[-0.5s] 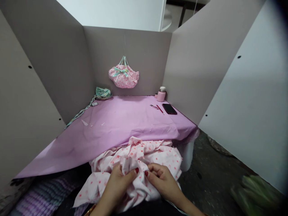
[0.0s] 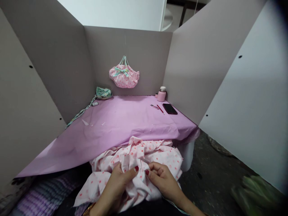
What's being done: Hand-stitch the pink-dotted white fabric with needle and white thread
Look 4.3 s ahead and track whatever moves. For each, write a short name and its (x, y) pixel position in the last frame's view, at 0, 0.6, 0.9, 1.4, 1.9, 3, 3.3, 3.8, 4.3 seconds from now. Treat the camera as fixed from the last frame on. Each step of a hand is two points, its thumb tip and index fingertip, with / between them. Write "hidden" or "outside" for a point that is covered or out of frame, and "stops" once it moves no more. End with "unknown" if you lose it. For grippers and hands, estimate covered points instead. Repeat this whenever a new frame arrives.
needle with white thread: (144, 171) (145, 171) (145, 171) (144, 172) (145, 171) (144, 165) (135, 172) (182, 129) (200, 137)
left hand: (140, 167)/(138, 166) (141, 169)/(139, 164) (141, 168)/(139, 164) (143, 169)/(141, 166) (142, 167)/(139, 163) (143, 168)/(141, 162) (143, 172)/(139, 169) (136, 164)/(134, 161) (131, 160)/(130, 155)
right hand: (145, 171)/(146, 176) (146, 171)/(147, 175) (146, 172)/(146, 175) (145, 172)/(146, 176) (146, 171)/(146, 177) (145, 164)/(143, 161) (141, 174)/(136, 180) (190, 131)/(188, 134) (177, 143)/(173, 140)

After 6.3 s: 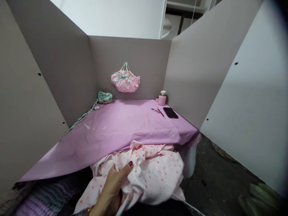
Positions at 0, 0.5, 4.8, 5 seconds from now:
needle with white thread: hidden (166, 148) (188, 146) (176, 156)
left hand: (133, 161)/(132, 155) (135, 162)/(132, 155) (127, 162)/(124, 159) (130, 163)/(126, 158)

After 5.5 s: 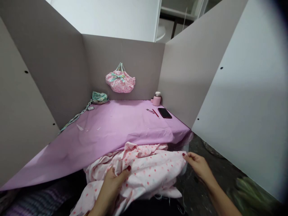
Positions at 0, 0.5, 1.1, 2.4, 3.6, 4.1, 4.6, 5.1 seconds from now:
needle with white thread: (183, 154) (141, 166) (142, 162) (135, 174) (134, 176) stops
left hand: (132, 167)/(131, 163) (134, 171)/(135, 167) (131, 168)/(131, 163) (130, 172)/(130, 175) (130, 173)/(130, 175) (131, 173)/(129, 170) stops
right hand: (184, 155)/(185, 160) (141, 172)/(140, 170) (145, 162)/(140, 166) (140, 177)/(134, 182) (139, 178)/(133, 182) (138, 179)/(131, 180) stops

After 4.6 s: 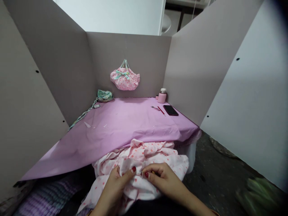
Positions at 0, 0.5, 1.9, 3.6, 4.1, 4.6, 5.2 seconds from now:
needle with white thread: (142, 173) (142, 174) (144, 172) (179, 178) (189, 155) (200, 132) (167, 174)
left hand: (138, 167)/(138, 165) (139, 168)/(138, 165) (137, 167)/(135, 163) (137, 165)/(133, 157) (135, 163)/(132, 158) (133, 162)/(132, 158) (132, 163)/(130, 157)
right hand: (145, 174)/(138, 175) (145, 175)/(138, 176) (145, 171)/(147, 179) (178, 183)/(180, 184) unknown

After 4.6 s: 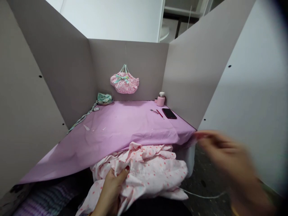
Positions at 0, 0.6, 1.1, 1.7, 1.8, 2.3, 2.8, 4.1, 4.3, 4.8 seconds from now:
needle with white thread: (194, 135) (164, 177) (169, 180) (162, 179) (162, 189) (202, 154) (192, 130) (136, 166) (136, 168) (134, 172)
right hand: (185, 142)/(179, 139) (163, 182)/(162, 181) (169, 184)/(168, 182) (165, 192)/(162, 184) (164, 194)/(161, 191) (205, 153)/(204, 158) (190, 134)/(190, 129) (140, 167)/(137, 172) (141, 169)/(138, 176) (141, 174)/(137, 180)

